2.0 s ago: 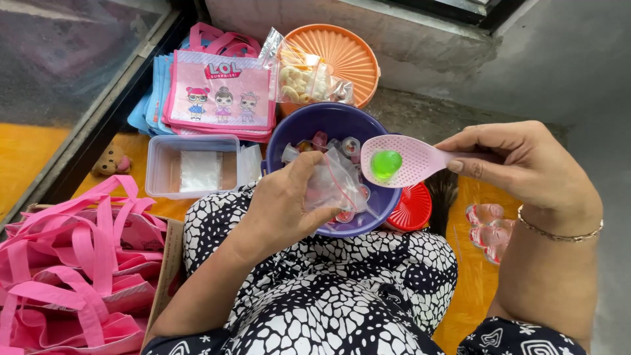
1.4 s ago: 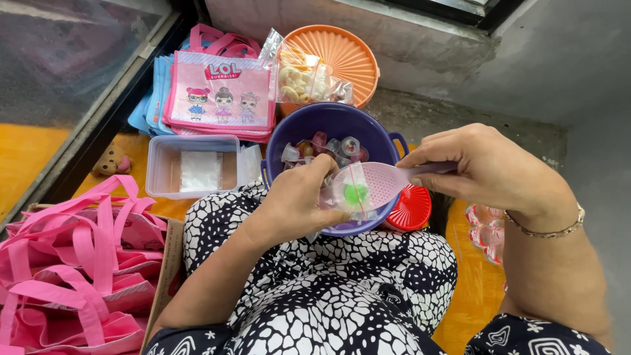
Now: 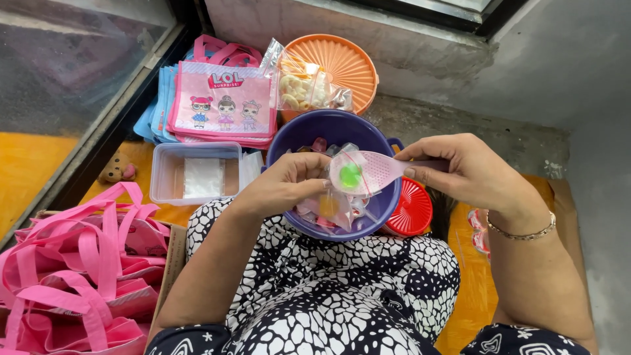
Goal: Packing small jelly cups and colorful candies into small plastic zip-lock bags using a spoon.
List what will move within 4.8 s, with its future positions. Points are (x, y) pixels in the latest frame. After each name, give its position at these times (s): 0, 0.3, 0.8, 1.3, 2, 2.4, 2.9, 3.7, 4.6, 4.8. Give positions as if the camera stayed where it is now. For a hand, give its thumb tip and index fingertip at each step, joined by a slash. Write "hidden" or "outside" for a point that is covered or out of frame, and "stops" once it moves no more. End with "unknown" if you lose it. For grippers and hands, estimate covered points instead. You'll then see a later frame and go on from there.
pink perforated plastic spoon: (383, 171) (382, 180) (371, 188) (374, 185) (411, 148) (363, 169) (379, 167) (373, 175) (385, 164) (383, 171)
small clear zip-lock bag: (341, 192) (342, 204) (346, 205) (349, 204) (330, 169) (330, 148) (341, 150) (334, 159) (336, 174) (337, 170)
green jelly cup: (350, 176) (361, 183) (351, 189) (342, 187) (327, 174) (334, 158) (340, 162) (326, 166) (328, 189) (330, 186)
left hand: (334, 182)/(348, 175) (350, 188)/(355, 183) (352, 205)/(355, 177) (364, 191)/(361, 178) (341, 152)/(327, 149) (332, 120)/(325, 122) (352, 184)/(327, 125) (334, 169)/(329, 146) (331, 173)/(333, 165) (332, 169)/(332, 157)
right hand: (404, 172)/(390, 168) (406, 178)/(395, 172) (389, 185)/(379, 180) (393, 180)/(385, 180) (402, 182)/(413, 143) (336, 192)/(347, 166) (350, 181)/(360, 167) (347, 189)/(357, 172) (351, 197)/(364, 170) (349, 193)/(361, 163)

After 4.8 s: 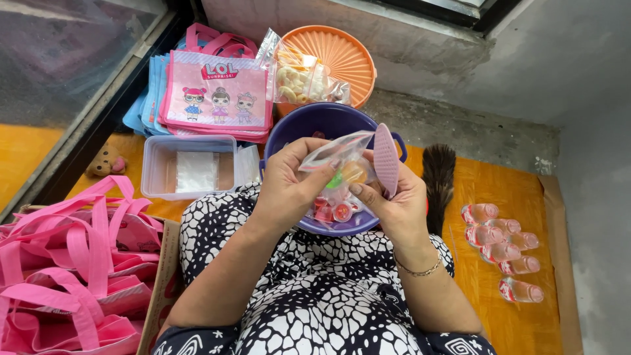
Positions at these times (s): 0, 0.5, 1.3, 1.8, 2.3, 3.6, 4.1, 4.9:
pink perforated plastic spoon: (386, 165) (384, 161) (362, 170) (414, 149) (399, 149) (401, 89) (367, 128) (361, 163)
small clear zip-lock bag: (341, 163) (339, 158) (351, 209) (361, 185) (354, 181) (284, 114) (289, 121) (296, 116)
green jelly cup: (333, 179) (335, 179) (339, 216) (335, 196) (319, 188) (255, 124) (264, 129) (266, 124)
left hand: (337, 162)/(337, 150) (338, 160)/(343, 153) (352, 196)/(350, 130) (357, 220)/(362, 189) (344, 207)/(349, 181) (247, 122)/(266, 119) (253, 132)/(272, 121) (259, 131)/(275, 112)
right hand: (352, 187)/(365, 156) (356, 185)/(368, 155) (356, 177)/(363, 169) (389, 153)/(401, 155) (385, 162)/(393, 153) (397, 123)/(405, 105) (394, 147)/(384, 138) (382, 176)/(380, 167)

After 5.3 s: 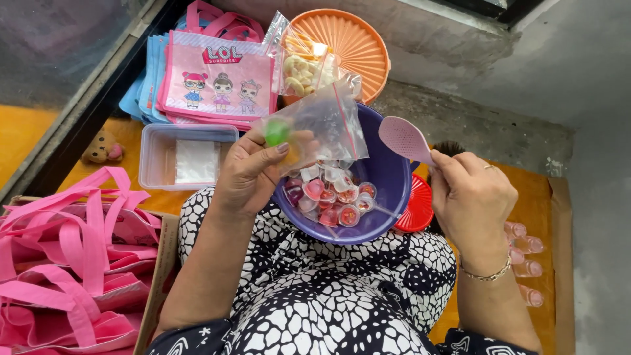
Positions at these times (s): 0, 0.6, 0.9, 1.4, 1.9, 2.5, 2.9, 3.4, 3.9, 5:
pink perforated plastic spoon: (409, 142) (364, 139) (351, 146) (347, 160) (338, 151) (335, 156) (363, 138) (355, 156) (353, 155) (331, 150)
small clear zip-lock bag: (315, 128) (308, 126) (308, 127) (308, 127) (309, 128) (301, 122) (299, 126) (296, 128) (295, 130) (289, 134)
green jelly cup: (277, 133) (272, 130) (271, 128) (272, 128) (272, 130) (267, 129) (264, 132) (265, 135) (264, 136) (256, 138)
left hand: (285, 144)/(290, 123) (280, 143)/(284, 120) (280, 143)/(283, 120) (280, 142)/(283, 119) (280, 143)/(283, 120) (274, 140)/(279, 120) (268, 143)/(275, 125) (270, 144)/(277, 125) (269, 146)/(275, 129) (261, 145)/(268, 125)
right hand: (436, 166)/(433, 160) (377, 150)/(375, 140) (369, 156)/(365, 146) (372, 166)/(369, 160) (362, 163)/(359, 155) (350, 168)/(348, 156) (382, 154)/(379, 144) (378, 168)/(375, 158) (376, 160)/(376, 154) (357, 161)/(354, 148)

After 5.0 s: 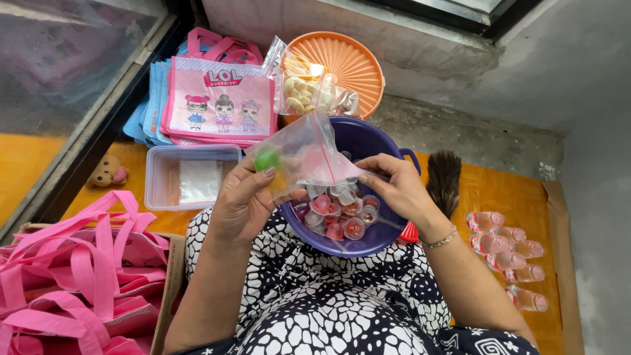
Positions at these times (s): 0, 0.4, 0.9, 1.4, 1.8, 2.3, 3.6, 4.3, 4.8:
pink perforated plastic spoon: (335, 168) (398, 167) (466, 186) (449, 192) (422, 202) (414, 190) (410, 179) (401, 179) (376, 174)
small clear zip-lock bag: (298, 156) (309, 164) (355, 190) (350, 192) (353, 196) (353, 201) (352, 191) (347, 191) (339, 184)
green jelly cup: (266, 161) (274, 163) (323, 179) (319, 181) (325, 181) (327, 189) (330, 191) (322, 192) hidden
pinkish-red jelly cup: (314, 160) (375, 154) (434, 170) (416, 177) (402, 197) (398, 189) (391, 174) (382, 174) (357, 171)
left hand: (272, 168)/(277, 148) (279, 179)/(260, 128) (324, 191)/(330, 159) (328, 194)/(325, 155) (335, 195)/(328, 151) (346, 196)/(345, 178) (352, 200)/(339, 165) (353, 188)/(338, 163) (360, 170)/(330, 175)
right hand: (361, 177)/(357, 165) (430, 182)/(422, 170) (517, 202)/(501, 185) (496, 205)/(480, 188) (457, 211)/(440, 197) (454, 195)/(439, 185) (447, 188)/(433, 177) (436, 184)/(422, 175) (400, 182)/(395, 173)

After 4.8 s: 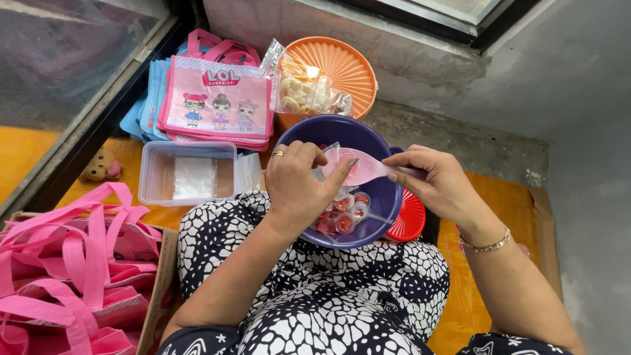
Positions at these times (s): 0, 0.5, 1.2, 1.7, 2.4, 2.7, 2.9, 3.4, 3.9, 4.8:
pink perforated plastic spoon: (366, 168) (365, 172) (361, 171) (365, 166) (327, 153) (339, 135) (362, 130) (384, 142) (368, 163) (352, 178)
small clear zip-lock bag: (330, 176) (324, 192) (319, 187) (330, 189) (334, 181) (326, 170) (334, 177) (349, 173) (348, 192) (352, 208)
green jelly cup: hidden hidden hidden hidden hidden (310, 178) (324, 176) (328, 194) (335, 210) (326, 204)
pinkish-red jelly cup: (348, 165) (346, 166) (334, 168) (334, 172) (336, 178) (337, 180) (338, 182) (346, 188) (342, 197) hidden
left hand: (350, 162)/(322, 167) (345, 172)/(334, 169) (325, 177)/(321, 160) (330, 174)/(339, 166) (329, 168)/(332, 168) (330, 177)/(313, 139) (342, 211)/(335, 147) (356, 212)/(348, 187) (369, 232)/(362, 204) (358, 213)/(363, 178)
right hand: (388, 175)/(384, 166) (388, 176)/(384, 167) (390, 176)/(384, 170) (396, 176)/(392, 169) (315, 193)/(322, 156) (333, 166)/(339, 165) (352, 169)/(360, 168) (363, 204)/(369, 160) (353, 196)/(364, 191) (375, 185)/(380, 181)

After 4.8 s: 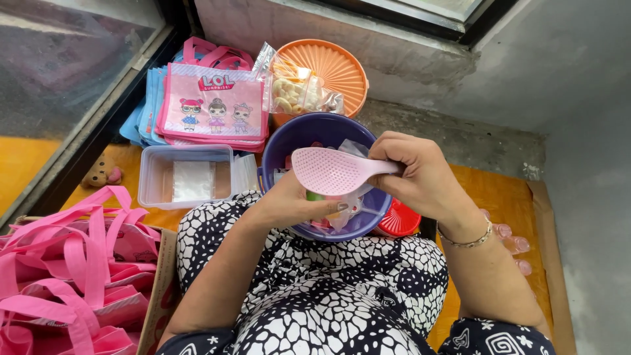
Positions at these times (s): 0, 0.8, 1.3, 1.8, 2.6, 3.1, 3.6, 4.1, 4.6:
pink perforated plastic spoon: (339, 171) (347, 195) (344, 188) (365, 140) (368, 199) (359, 183) (393, 158) (357, 164) (376, 158)
small clear zip-lock bag: (340, 199) (332, 166) (330, 165) (325, 169) (301, 144) (305, 143) (307, 147) (304, 156) (320, 152)
green jelly cup: (314, 196) (305, 176) (301, 178) (297, 169) (267, 156) (271, 152) (271, 152) (269, 160) (286, 156)
pinkish-red jelly cup: hidden (328, 171) (326, 163) (318, 164) (284, 143) (289, 144) (289, 145) (287, 154) (304, 151)
left hand: (346, 204)/(350, 170) (324, 186)/(327, 172) (326, 193)/(325, 168) (317, 172)/(319, 163) (280, 153)/(281, 141) (284, 155)/(284, 140) (283, 156)/(283, 146) (280, 161)/(283, 151) (299, 159)/(301, 149)
right hand: (361, 176)/(366, 172) (349, 190)/(350, 180) (353, 183)/(343, 176) (353, 152)/(356, 148) (393, 211)/(390, 203) (383, 197)/(382, 189) (423, 165)/(418, 165) (375, 155)/(376, 160) (394, 159)/(391, 159)

